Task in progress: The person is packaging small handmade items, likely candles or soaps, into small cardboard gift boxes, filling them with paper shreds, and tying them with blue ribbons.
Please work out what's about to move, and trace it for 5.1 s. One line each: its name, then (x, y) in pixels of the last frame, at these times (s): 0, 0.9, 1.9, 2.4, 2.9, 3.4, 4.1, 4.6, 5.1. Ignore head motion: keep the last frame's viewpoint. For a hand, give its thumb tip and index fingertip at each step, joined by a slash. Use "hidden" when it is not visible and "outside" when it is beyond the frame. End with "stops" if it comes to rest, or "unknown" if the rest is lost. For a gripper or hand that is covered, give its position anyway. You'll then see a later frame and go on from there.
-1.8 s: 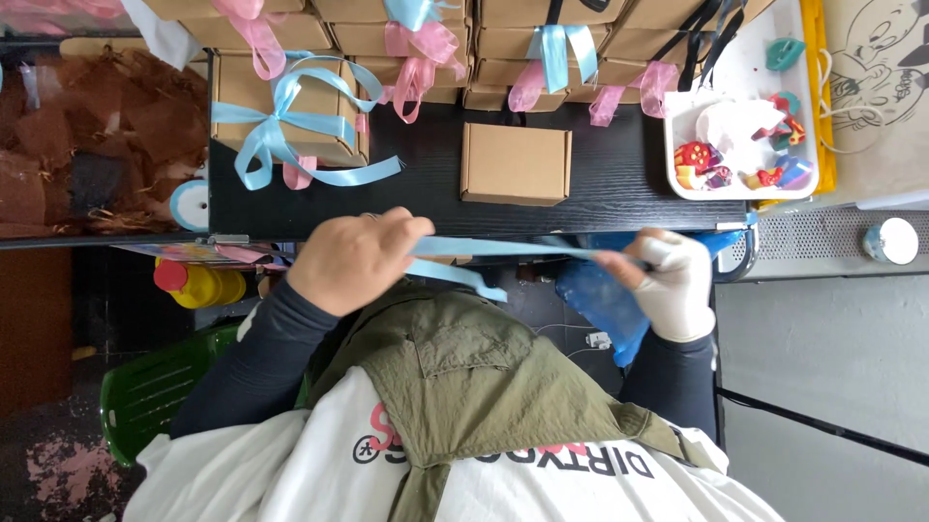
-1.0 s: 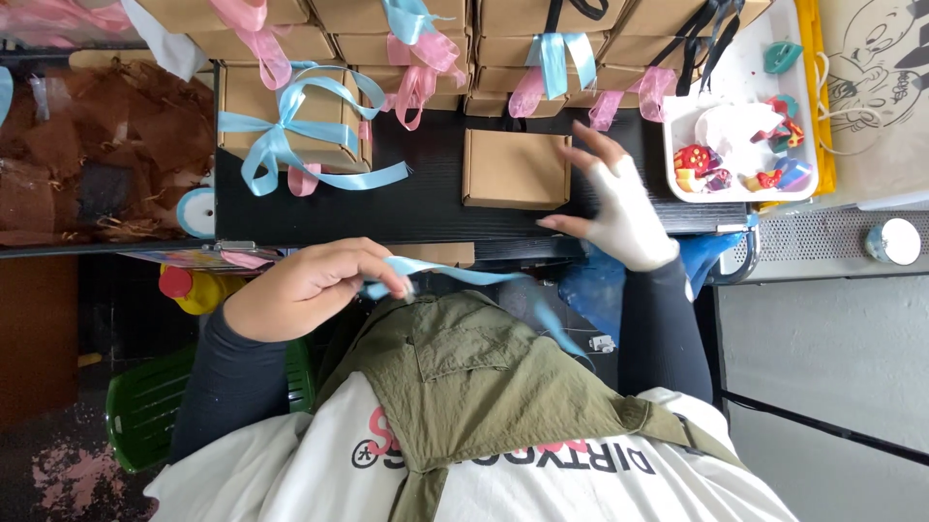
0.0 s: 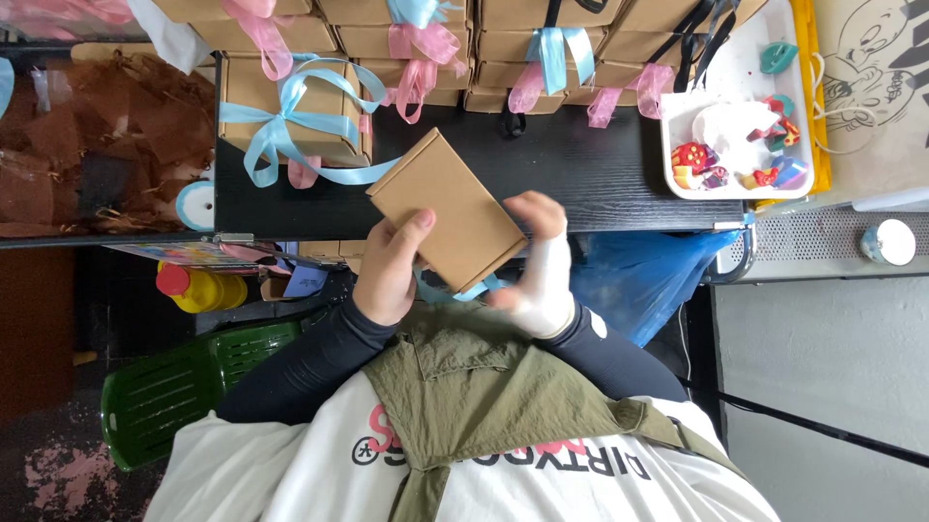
small brown cardboard box: (446, 210) (470, 205) (473, 205) (460, 215) (465, 223) (474, 214) (406, 206) (459, 200) (451, 200)
light blue satin ribbon: (462, 291) (432, 283) (411, 226) (395, 216) (509, 226) (515, 220) (493, 208) (518, 203) (490, 203)
left hand: (424, 216)/(438, 212) (461, 186)/(423, 145) (385, 224)/(375, 260) (362, 197)/(369, 232) (473, 244)/(452, 244) (486, 285)/(462, 224) (373, 267)/(389, 205) (453, 262)/(450, 203) (457, 268)/(463, 217)
right hand: (488, 305)/(520, 201) (512, 201)/(513, 216) (550, 206)/(551, 173) (474, 287)/(473, 211) (518, 219)/(511, 199) (533, 220)/(529, 213) (585, 194)/(589, 182) (587, 190)/(584, 179) (519, 207)/(523, 194)

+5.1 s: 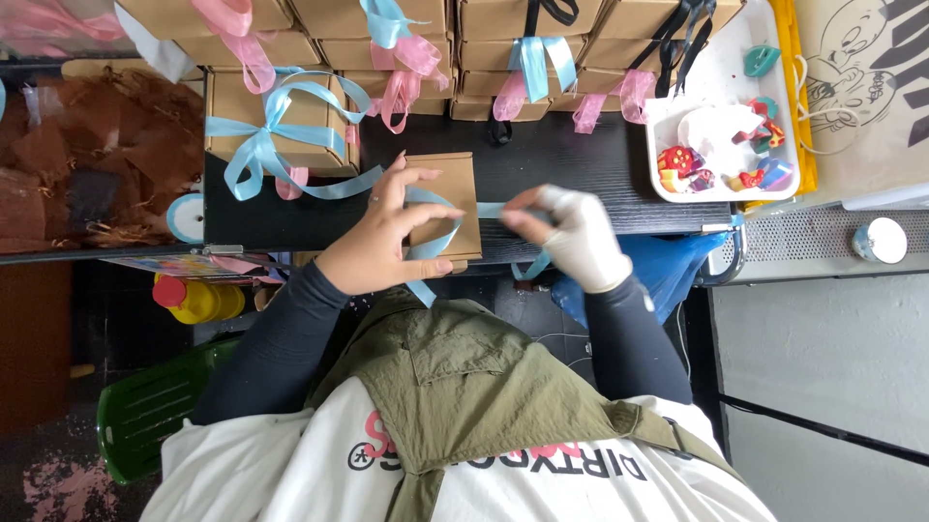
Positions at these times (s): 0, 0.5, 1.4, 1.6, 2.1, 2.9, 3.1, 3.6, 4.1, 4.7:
small brown cardboard box: (441, 207) (444, 200) (444, 214) (443, 217) (444, 216) (440, 215) (438, 215) (448, 207) (451, 208) (467, 210)
light blue satin ribbon: (479, 210) (425, 236) (496, 202) (504, 207) (516, 211) (529, 210) (526, 219) (488, 212) (472, 209) (466, 233)
left hand: (448, 275)/(453, 224) (379, 229)/(425, 159) (448, 279)/(472, 168) (441, 280)/(478, 201) (444, 281)/(477, 204) (441, 277)/(473, 205) (441, 278)/(474, 210) (471, 253)/(482, 213) (475, 227)/(484, 199) (464, 202)/(460, 155)
right hand: (508, 213)/(512, 201) (419, 249)/(445, 214) (541, 208)/(536, 183) (568, 207)/(565, 191) (621, 248)/(620, 231) (693, 206)/(698, 184) (668, 216)/(674, 191) (421, 305)/(383, 291) (474, 356)/(445, 306) (480, 180)/(481, 143)

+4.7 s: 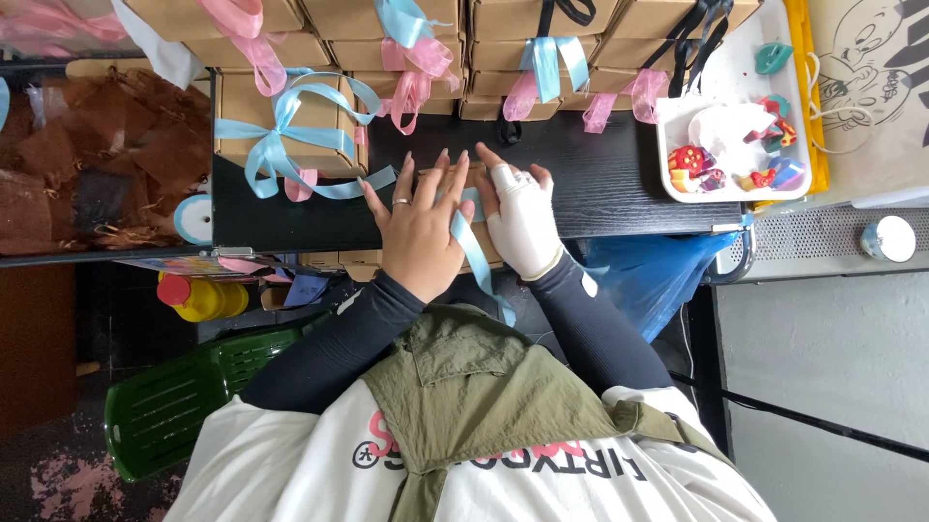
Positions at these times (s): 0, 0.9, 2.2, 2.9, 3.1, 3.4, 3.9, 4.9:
small brown cardboard box: (470, 212) (501, 221) (534, 246) (602, 188) (588, 194) (562, 200) (550, 209) (590, 196)
light blue satin ribbon: (469, 235) (479, 225) (511, 249) (566, 194) (557, 203) (534, 206) (524, 210) (564, 210)
left hand: (468, 204)/(463, 157) (462, 209)/(472, 178) (440, 268)/(448, 270) (463, 275)/(490, 285) (484, 267)/(506, 293) (487, 277)/(496, 291) (514, 251)/(507, 242) (507, 259)/(503, 262)
right hand: (483, 182)/(485, 144) (510, 237)/(533, 260) (589, 243)/(577, 263) (583, 219)/(553, 224) (574, 221)/(535, 235) (557, 230)/(524, 238) (544, 233)/(514, 219) (567, 235)/(549, 237)

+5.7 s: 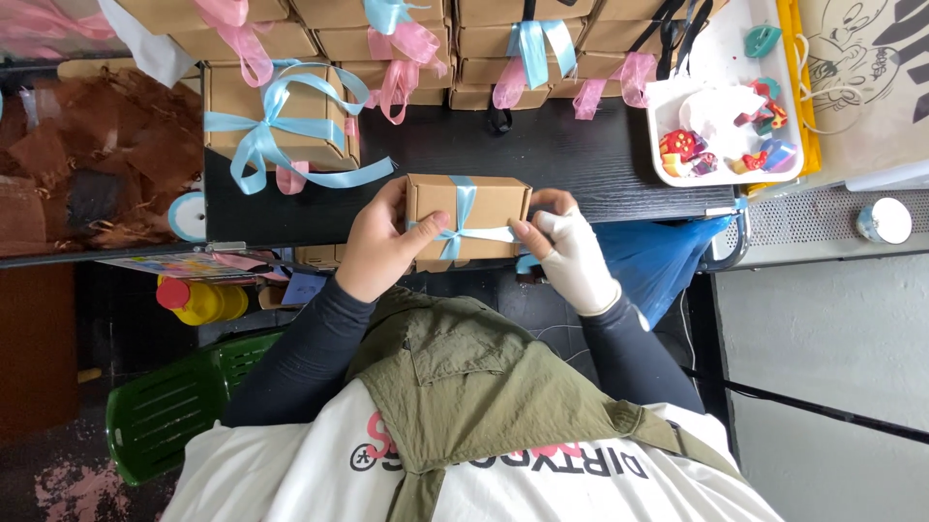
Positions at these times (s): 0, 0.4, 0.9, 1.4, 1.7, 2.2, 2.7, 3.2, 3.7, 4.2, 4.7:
small brown cardboard box: (466, 218) (471, 206) (480, 204) (477, 201) (477, 205) (477, 204) (475, 203) (484, 209) (476, 196) (474, 192) (473, 190)
light blue satin ribbon: (459, 232) (467, 204) (480, 196) (494, 194) (462, 194) (453, 194) (469, 192) (485, 200) (479, 188) (475, 184) (470, 182)
left hand: (445, 217)/(432, 182) (455, 194)/(426, 154) (473, 196)/(442, 162) (511, 268)/(507, 225) (376, 154)/(369, 142) (371, 151)/(365, 115) (473, 207)/(457, 187) (475, 201)/(459, 200) (470, 184)/(455, 191) (474, 195)/(465, 192) (463, 187)/(454, 186)
right hand: (517, 222)/(524, 233) (513, 195)/(528, 215) (537, 161)/(522, 181) (535, 162)/(521, 188) (533, 163)/(520, 191) (531, 163)/(520, 189) (531, 165)/(518, 195) (507, 158)/(518, 153) (477, 231)/(482, 209) (474, 213)/(483, 202) (466, 238)/(477, 202)

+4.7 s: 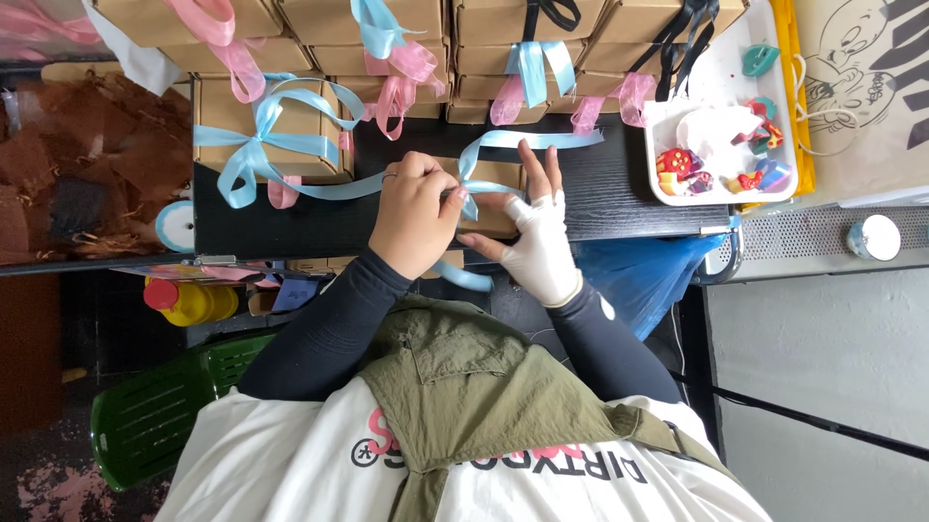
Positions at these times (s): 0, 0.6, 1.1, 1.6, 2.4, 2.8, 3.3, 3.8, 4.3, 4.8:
small brown cardboard box: (473, 196) (474, 194) (472, 194) (483, 206) (470, 215) (475, 218) (477, 216) (464, 200) stops
light blue satin ribbon: (470, 188) (471, 187) (471, 189) (479, 202) (467, 208) (469, 211) (464, 207) (452, 193) stops
left hand: (464, 193)/(455, 192) (463, 189)/(454, 191) (460, 187)/(449, 191) (498, 223)/(462, 195) (444, 219)/(422, 214) (431, 215)/(412, 226) (419, 227)/(399, 233) (424, 275)/(417, 271) (426, 253)/(405, 256) (416, 196)/(411, 206)
right hand: (465, 244)/(477, 208) (544, 320)/(550, 308) (496, 297)/(519, 280) (527, 229)/(538, 206) (485, 216)/(511, 204) (493, 206)/(526, 213) (503, 214)/(470, 198) (483, 206)/(459, 178) stops

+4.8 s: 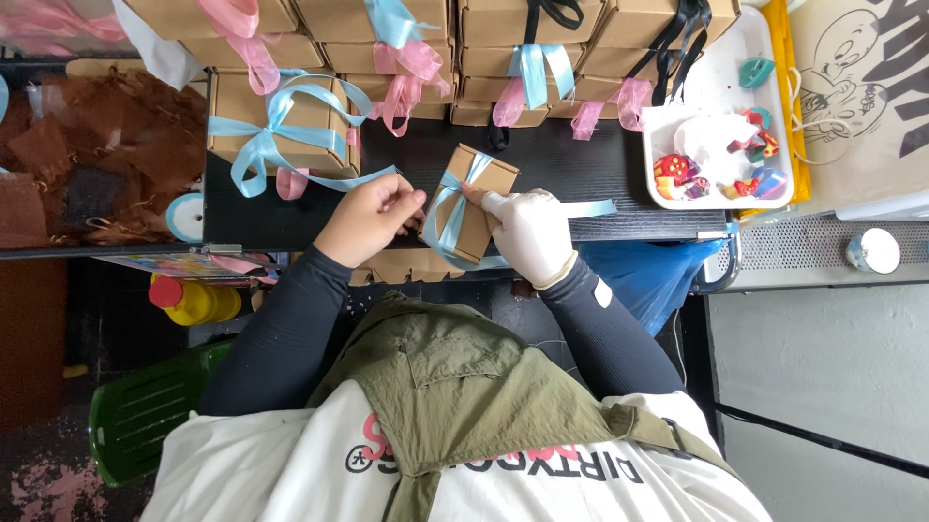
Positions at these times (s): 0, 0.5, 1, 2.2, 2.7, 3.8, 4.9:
light blue satin ribbon: (457, 193) (462, 190) (471, 191) (461, 195) (460, 193) (465, 181) (492, 202)
left hand: (422, 199)/(417, 209) (425, 189)/(414, 193) (421, 204)/(413, 210) (442, 209)/(414, 214) (429, 206)/(417, 218) (458, 195)/(468, 152) (483, 205)/(493, 149)
right hand: (488, 207)/(463, 180) (505, 206)/(474, 181) (503, 193)/(486, 173) (465, 214)/(461, 196) (464, 211)/(458, 195) (464, 211)/(473, 204) (526, 204)/(541, 204)

